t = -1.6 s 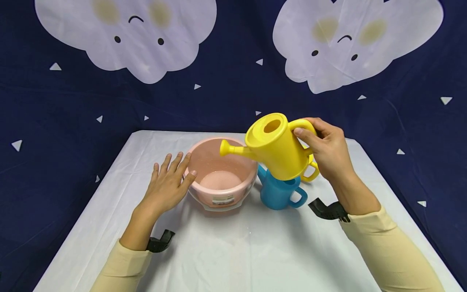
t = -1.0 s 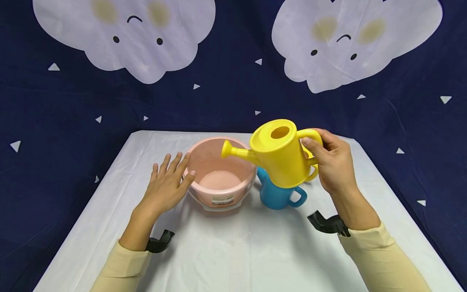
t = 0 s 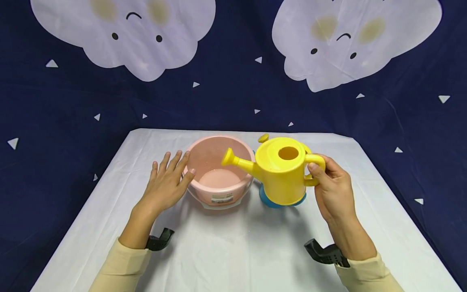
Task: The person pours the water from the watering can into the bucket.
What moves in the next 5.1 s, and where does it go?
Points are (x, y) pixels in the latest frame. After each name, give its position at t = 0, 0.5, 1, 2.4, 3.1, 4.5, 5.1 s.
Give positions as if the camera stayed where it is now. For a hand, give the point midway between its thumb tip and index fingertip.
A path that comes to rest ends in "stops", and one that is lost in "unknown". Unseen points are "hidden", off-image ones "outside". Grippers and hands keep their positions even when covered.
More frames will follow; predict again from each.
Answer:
yellow watering can: (283, 170) (282, 176) (280, 184) (279, 206) (278, 210) (275, 221) (270, 222)
right hand: (310, 160) (309, 168) (309, 181) (307, 209) (305, 212) (298, 222) (293, 224)

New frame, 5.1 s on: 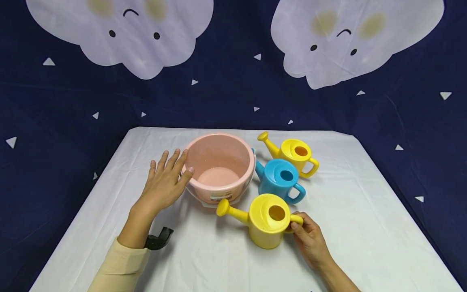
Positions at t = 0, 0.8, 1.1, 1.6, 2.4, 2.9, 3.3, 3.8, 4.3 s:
right hand: (291, 222) (288, 223) (287, 221) (294, 215) (304, 204) (308, 196) (309, 194) (306, 190) (301, 188)

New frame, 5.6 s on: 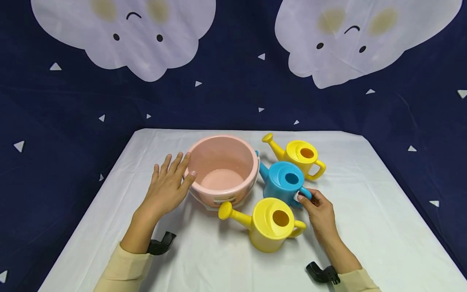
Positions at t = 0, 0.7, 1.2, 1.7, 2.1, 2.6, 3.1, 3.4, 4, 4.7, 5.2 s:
blue watering can: (283, 182) (283, 182) (284, 182) (284, 182) (287, 184) (290, 186) (293, 187) (296, 187) (300, 184) (304, 183) (306, 181)
right hand: (300, 193) (300, 193) (300, 193) (302, 192) (306, 192) (309, 191) (312, 190) (314, 190) (321, 187) (326, 185) (328, 183)

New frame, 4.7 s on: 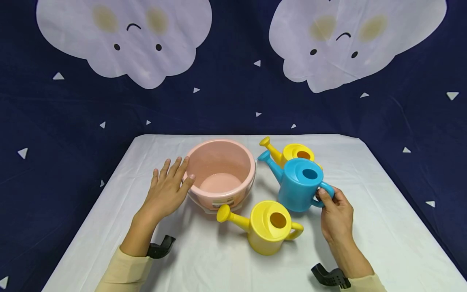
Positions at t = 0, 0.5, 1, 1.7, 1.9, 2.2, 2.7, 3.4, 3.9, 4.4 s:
blue watering can: (300, 185) (302, 182) (303, 180) (306, 177) (308, 175) (308, 175) (309, 172) (310, 169) (308, 167) (305, 166)
right hand: (322, 186) (324, 184) (326, 182) (329, 178) (332, 178) (332, 177) (333, 173) (335, 170) (334, 167) (331, 166)

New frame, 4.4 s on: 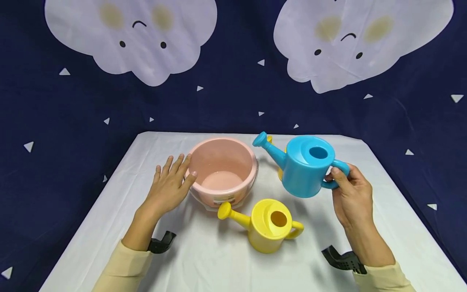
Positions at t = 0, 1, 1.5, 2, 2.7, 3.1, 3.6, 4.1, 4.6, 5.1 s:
blue watering can: (307, 165) (296, 164) (295, 161) (294, 158) (292, 156) (289, 153) (289, 153) (287, 151) stops
right hand: (333, 166) (321, 161) (320, 156) (319, 152) (315, 146) (312, 143) (311, 141) (308, 139) (307, 137) (306, 133)

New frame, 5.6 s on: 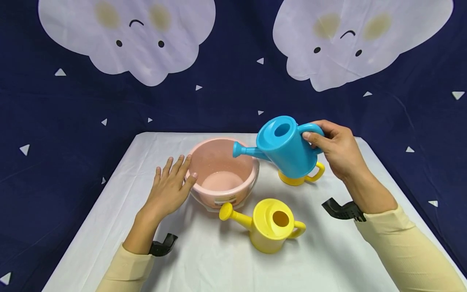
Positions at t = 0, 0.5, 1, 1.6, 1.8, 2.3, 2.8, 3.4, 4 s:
right hand: (304, 131) (302, 129) (299, 128) (296, 127) stops

